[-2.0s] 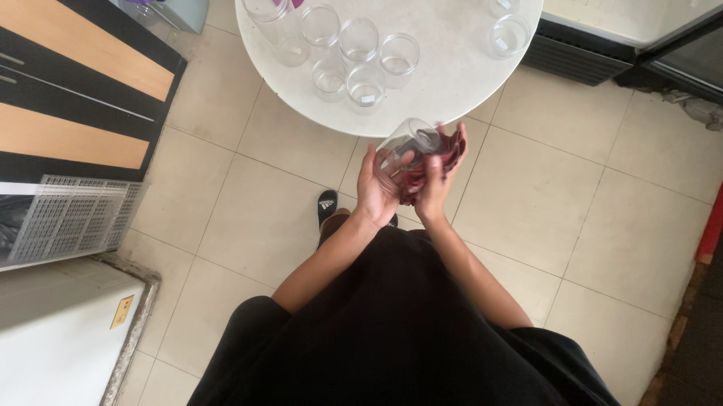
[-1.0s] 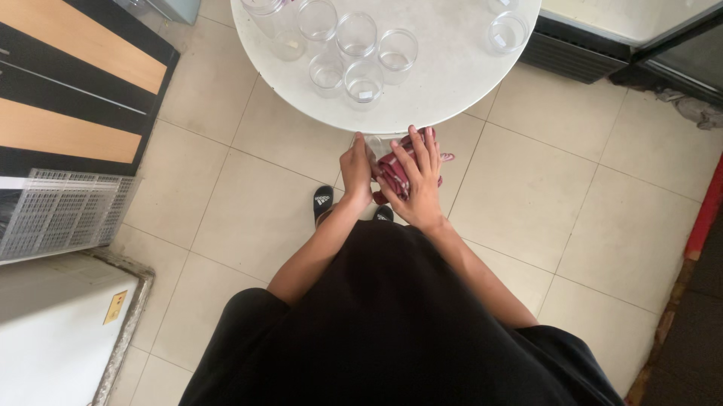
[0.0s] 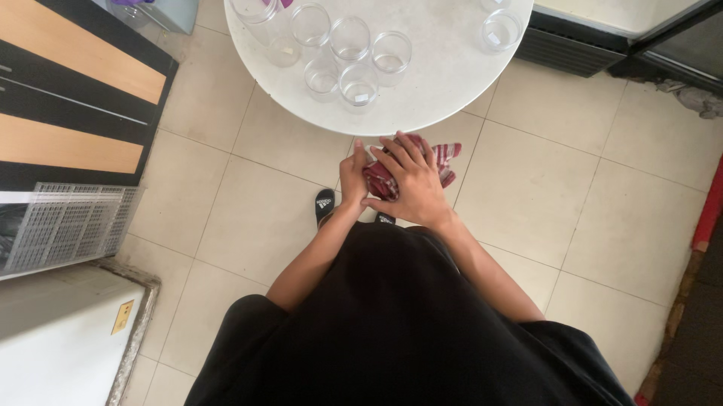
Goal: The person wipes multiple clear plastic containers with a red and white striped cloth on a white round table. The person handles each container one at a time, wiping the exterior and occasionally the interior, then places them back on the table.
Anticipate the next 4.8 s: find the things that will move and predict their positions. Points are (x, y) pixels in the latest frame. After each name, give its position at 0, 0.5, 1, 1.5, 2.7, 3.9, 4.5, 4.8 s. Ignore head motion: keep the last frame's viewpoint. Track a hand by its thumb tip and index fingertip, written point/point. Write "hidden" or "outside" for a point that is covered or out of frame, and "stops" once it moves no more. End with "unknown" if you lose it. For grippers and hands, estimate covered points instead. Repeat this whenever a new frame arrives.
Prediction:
red and white striped cloth: (409, 167) (422, 174) (410, 188) (402, 189) (420, 169) (421, 178) (436, 175) (413, 184)
short clear plastic jar: (385, 171) (394, 177) (395, 182) (384, 179) (397, 154) (401, 195) (403, 189) (390, 194)
left hand: (358, 141)/(370, 168) (366, 145)/(371, 173) (392, 153)/(395, 184) (357, 152)/(369, 174) (358, 144)/(376, 165) (413, 155)/(391, 184) (353, 119)/(377, 167) (406, 130)/(392, 166)
right hand: (368, 204)/(377, 147) (418, 155)/(413, 139) (379, 183)/(403, 141) (395, 185)/(404, 149) (402, 166)/(432, 133) (431, 146)/(400, 136) (450, 135)/(415, 159) (415, 143)/(412, 163)

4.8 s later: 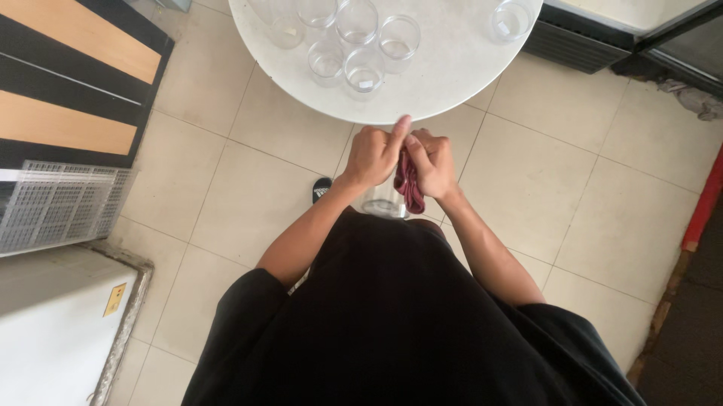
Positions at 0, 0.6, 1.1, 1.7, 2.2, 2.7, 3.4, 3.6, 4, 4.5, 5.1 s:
red and white striped cloth: (410, 177) (417, 157) (450, 164) (437, 145) (425, 152) (407, 174) (435, 149) (424, 177) (421, 156) (449, 171) (423, 148)
short clear plastic jar: (386, 186) (393, 158) (405, 166) (407, 155) (401, 136) (388, 126) (399, 133) (403, 152) (410, 134) (410, 136) (401, 124)
left hand: (404, 121)/(389, 158) (400, 133)/(381, 99) (362, 161)/(427, 148) (409, 166)/(404, 129) (405, 140)/(404, 119) (406, 156)/(370, 111) (411, 163)/(389, 111) (403, 155)/(396, 119) (387, 139)/(391, 94) (390, 158)/(386, 94) (399, 118)/(387, 90)
right hand: (413, 135)/(409, 155) (428, 117)/(422, 136) (464, 129)/(436, 144) (467, 118)/(438, 110) (412, 147)/(434, 94) (422, 145)/(396, 140) (435, 152)/(429, 143) (417, 171)/(414, 158) (402, 185)/(400, 171) (475, 177)/(437, 138) (405, 162)/(439, 118)

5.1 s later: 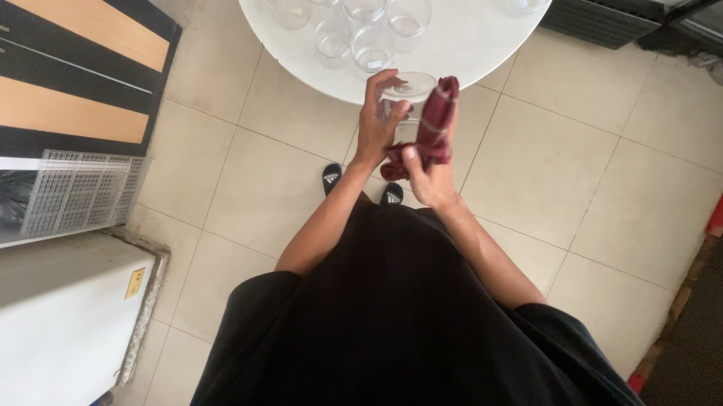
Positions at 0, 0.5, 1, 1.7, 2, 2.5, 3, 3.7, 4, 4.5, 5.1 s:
red and white striped cloth: (429, 133) (442, 132) (548, 113) (532, 44) (531, 50) (543, 50) (486, 81) (386, 68) outside outside (329, 5)
short clear plastic jar: (407, 107) (410, 147) (471, 80) (490, 6) outside stops
tall clear plastic jar: (287, 8) (287, 8) (287, 8) (287, 8) (287, 8) (287, 8) (287, 8) (287, 8) (287, 8) outside (331, 3)
left hand: (405, 101)/(393, 72) (426, 125)/(408, 99) (452, 43)/(465, 65) outside/(493, 1) outside/(488, 9) (487, 23)/(482, 42) (461, 73)/(458, 73) (341, 67)/(329, 55) (303, 11)/outside outside outside
right hand: (410, 147)/(446, 102) (440, 125)/(440, 113) (553, 96)/(558, 88) (527, 33)/outside (528, 36)/(561, 14) (558, 29)/(552, 31) (513, 68)/(494, 62) (396, 70)/(385, 62) outside outside (313, 43)/(314, 2)

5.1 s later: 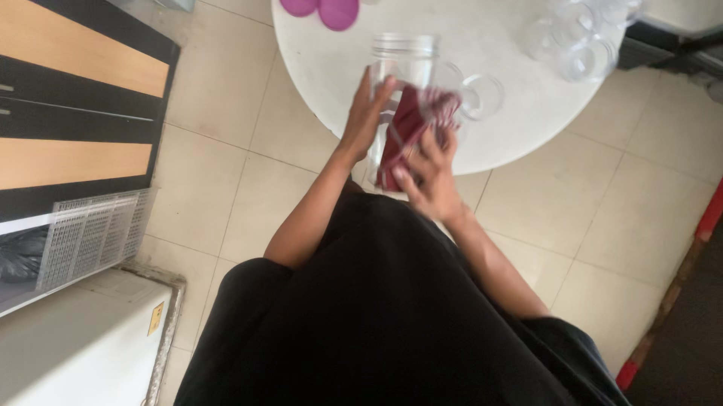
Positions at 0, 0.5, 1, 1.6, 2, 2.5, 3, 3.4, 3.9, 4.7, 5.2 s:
red and white striped cloth: (416, 133) (517, 215) (534, 247) (545, 254) (524, 266) (531, 258) (531, 243) (568, 239) (543, 254) (538, 266) (545, 245)
tall clear plastic jar: (401, 107) (499, 165) (531, 199) (520, 219) (524, 215) (522, 231) (523, 244) (526, 258) (520, 252) (518, 235) (517, 248)
left hand: (391, 80)/(392, 65) (485, 132)/(494, 119) (512, 168)/(505, 139) (502, 187)/(488, 159) (521, 209)/(485, 165) (508, 217)/(489, 176) (514, 236)/(497, 189) (519, 257)/(507, 214) (526, 261)/(490, 199) (512, 235)/(488, 185) (511, 241)/(493, 201)
right hand: (398, 171)/(399, 130) (498, 241)/(515, 195) (549, 254)/(546, 208) (520, 265)/(569, 217) (539, 263)/(541, 215) (546, 258)/(546, 212) (548, 242)/(537, 204) (602, 239)/(563, 197) (545, 251)/(558, 201) (543, 271)/(551, 214) (540, 248)/(552, 201)

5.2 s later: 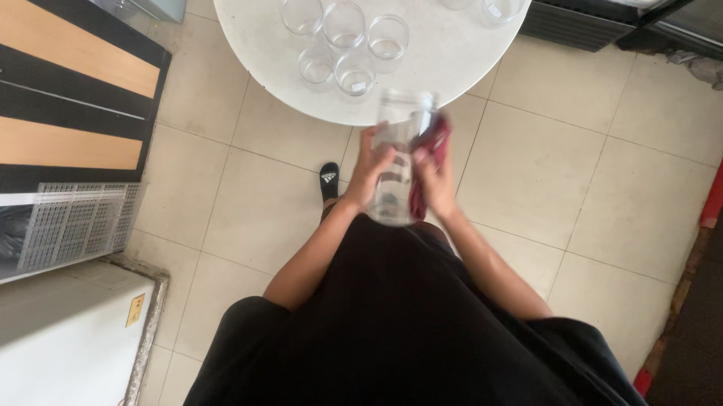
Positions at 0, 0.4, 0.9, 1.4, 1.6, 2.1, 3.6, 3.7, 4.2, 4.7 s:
red and white striped cloth: (430, 158) (458, 138) (460, 132) (434, 143) (450, 109) (463, 115) (431, 141) (432, 141) (404, 170) (400, 159)
tall clear plastic jar: (400, 158) (415, 168) (418, 159) (406, 140) (409, 150) (416, 151) (405, 145) (403, 145) (369, 127) (339, 127)
left hand: (391, 150)/(385, 125) (412, 160)/(409, 136) (415, 154)/(406, 124) (391, 125)/(394, 116) (402, 136)/(394, 120) (416, 145)/(405, 119) (421, 178)/(403, 121) (416, 180)/(398, 125) (357, 132)/(315, 126) (338, 126)/(306, 89)
right hand: (418, 154)/(436, 119) (451, 129)/(458, 104) (454, 125)/(464, 97) (420, 146)/(449, 99) (413, 127)/(440, 78) (477, 101)/(464, 80) (431, 104)/(437, 133) (438, 103)/(442, 134) (418, 150)/(401, 157) (452, 155)/(398, 144)

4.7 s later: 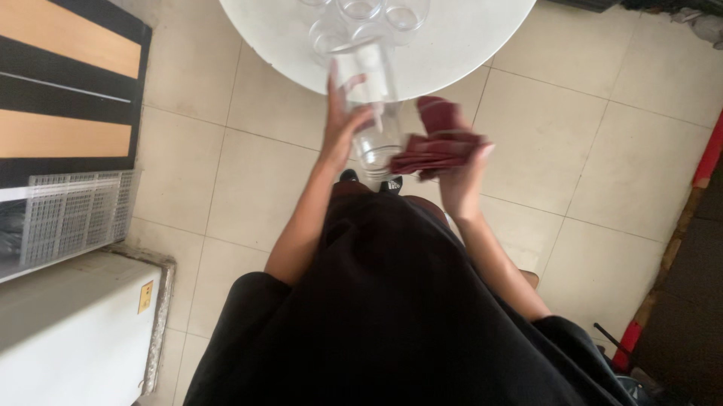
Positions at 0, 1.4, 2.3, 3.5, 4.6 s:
red and white striped cloth: (438, 144) (390, 148) (462, 123) (439, 112) (377, 138)
tall clear plastic jar: (368, 109) (371, 126) (423, 51) (427, 94) (327, 78)
left hand: (370, 109)/(330, 67) (363, 117)/(348, 67) (386, 40)/(385, 38) (381, 79)/(405, 57) (310, 79)/(297, 54)
right hand: (497, 140)/(435, 128) (382, 151)/(416, 115) (469, 141)/(460, 125) (444, 113)/(433, 88) (382, 151)/(381, 125)

